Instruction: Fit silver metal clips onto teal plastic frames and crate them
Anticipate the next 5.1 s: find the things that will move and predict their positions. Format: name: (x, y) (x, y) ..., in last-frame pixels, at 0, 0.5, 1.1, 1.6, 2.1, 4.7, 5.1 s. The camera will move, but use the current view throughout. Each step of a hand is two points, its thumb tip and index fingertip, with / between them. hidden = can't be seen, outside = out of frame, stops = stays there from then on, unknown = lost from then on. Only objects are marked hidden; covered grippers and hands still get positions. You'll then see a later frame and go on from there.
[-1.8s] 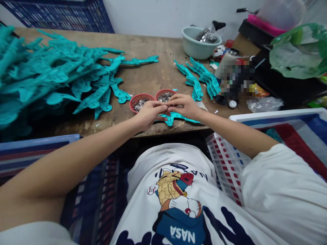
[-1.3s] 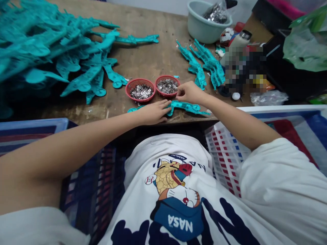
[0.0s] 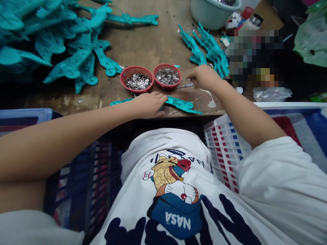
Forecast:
teal plastic frame: (167, 101) (162, 102) (166, 102) (167, 102) (168, 102) (206, 58) (207, 57)
thin metal pick tool: (185, 86) (175, 93) (174, 100) (181, 76) (174, 86) (186, 96) (186, 96)
left hand: (163, 112)/(166, 103) (161, 110)/(166, 95) (161, 107)/(168, 99) (161, 108)/(170, 98) (162, 107)/(169, 100) (163, 129)/(162, 129) (165, 129)/(164, 130)
right hand: (189, 80)/(187, 80) (182, 99)/(184, 97) (176, 104)/(177, 103) (177, 90)/(176, 89) (173, 94)/(171, 92) (199, 65)/(203, 49) (202, 66)/(202, 61)

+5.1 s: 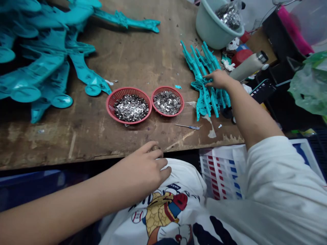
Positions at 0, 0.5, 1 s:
teal plastic frame: (208, 77) (201, 77) (202, 76)
left hand: (162, 172)/(162, 174) (162, 171)/(162, 172) (166, 170)/(167, 169)
right hand: (203, 86)/(202, 79) (192, 81)/(191, 73) (191, 83)/(191, 72)

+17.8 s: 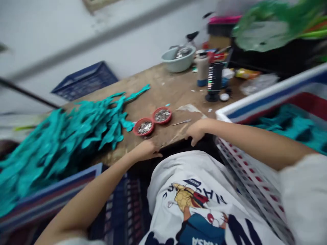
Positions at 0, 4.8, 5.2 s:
left hand: (159, 155)/(154, 157) (157, 132)/(156, 128) (154, 136)/(154, 134)

